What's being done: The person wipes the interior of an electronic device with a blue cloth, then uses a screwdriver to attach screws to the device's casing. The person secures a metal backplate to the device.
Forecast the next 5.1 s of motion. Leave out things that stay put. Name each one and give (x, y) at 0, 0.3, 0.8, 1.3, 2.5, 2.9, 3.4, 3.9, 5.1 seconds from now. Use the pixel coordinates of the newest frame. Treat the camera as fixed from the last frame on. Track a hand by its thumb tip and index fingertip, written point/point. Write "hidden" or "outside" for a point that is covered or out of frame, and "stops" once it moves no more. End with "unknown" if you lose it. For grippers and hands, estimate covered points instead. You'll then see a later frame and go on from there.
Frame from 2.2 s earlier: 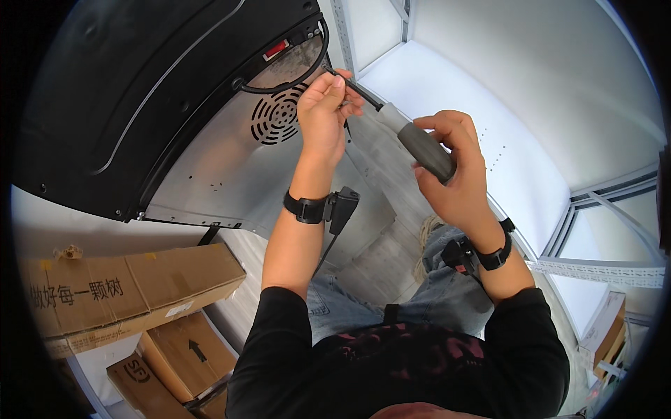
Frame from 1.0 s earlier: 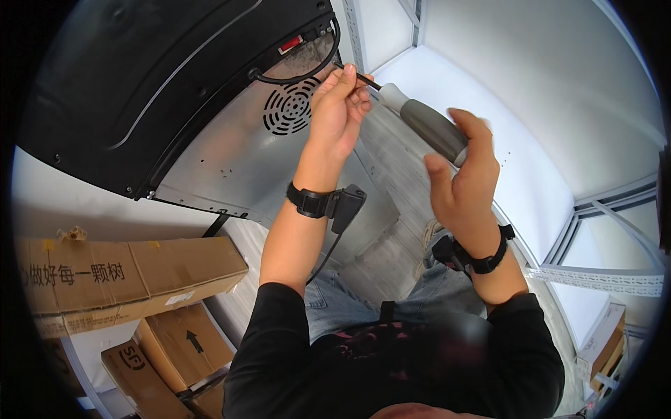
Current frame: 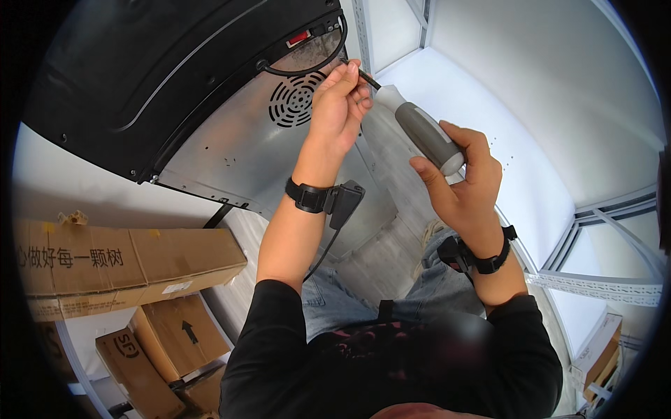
gray-handled screwdriver: (404, 110) (405, 121) (285, 211) (249, 242) (235, 261) (228, 261) (217, 265) (215, 261) (234, 254)
left hand: (350, 65)/(360, 64) (351, 73)/(356, 80) (223, 175)/(239, 160) (199, 188)/(213, 171) (198, 196)/(208, 189) (195, 201)/(203, 196) (189, 204)/(196, 197) (185, 201)/(193, 195) (196, 204)/(206, 174)
right hand: (410, 160)/(444, 127) (411, 168)/(446, 137) (311, 248)/(300, 224) (267, 281)/(248, 268) (246, 304)/(228, 292) (246, 317)/(227, 308) (234, 312)/(210, 314) (226, 314)/(212, 310) (249, 298)/(243, 274)

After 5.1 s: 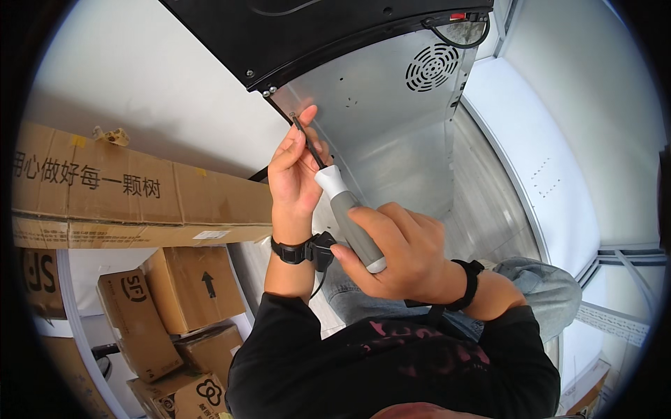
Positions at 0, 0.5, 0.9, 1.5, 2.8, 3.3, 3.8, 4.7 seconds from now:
gray-handled screwdriver: (340, 195) (491, 184) (584, 179) (573, 209) (554, 167) (532, 142) (503, 141) (500, 132)
small metal screw: hidden hidden hidden hidden (499, 134) (457, 83) (461, 77) (463, 75)
left hand: (299, 135)/(313, 109) (437, 149)/(438, 146) (539, 167)/(536, 162) (550, 183)/(549, 177) (505, 131)/(510, 135) (464, 86)/(473, 91) (457, 82)/(465, 81) (462, 84)/(469, 80)
right hand: (349, 246)/(362, 214) (503, 207)/(505, 182) (584, 188)/(584, 183) (573, 212)/(571, 212) (562, 179)/(561, 164) (552, 168)/(555, 148) (515, 166)/(524, 150) (508, 160)/(521, 143)

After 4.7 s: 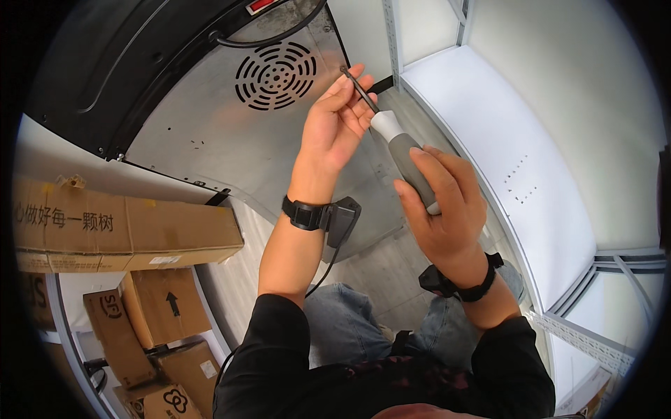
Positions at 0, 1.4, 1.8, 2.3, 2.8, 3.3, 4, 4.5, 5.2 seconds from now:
gray-handled screwdriver: (397, 138) (394, 134) (399, 131) (388, 132) (399, 138) (542, 183) (549, 232) (534, 209) (472, 191)
small metal screw: hidden hidden hidden hidden hidden hidden hidden (507, 144) (364, 160)
left hand: (346, 81)/(359, 71) (352, 83)/(362, 83) (353, 86)/(367, 75) (348, 84)/(361, 69) (356, 87)/(365, 68) (520, 144)/(519, 138) (517, 155)/(514, 151) (505, 141)/(508, 145) (350, 152)/(362, 155)
right hand: (404, 181)/(415, 155) (394, 189)/(428, 156) (399, 189)/(436, 147) (392, 201)/(424, 153) (415, 194)/(439, 162) (549, 198)/(547, 196) (552, 239)/(547, 240) (538, 220)/(538, 210) (490, 198)/(481, 179)

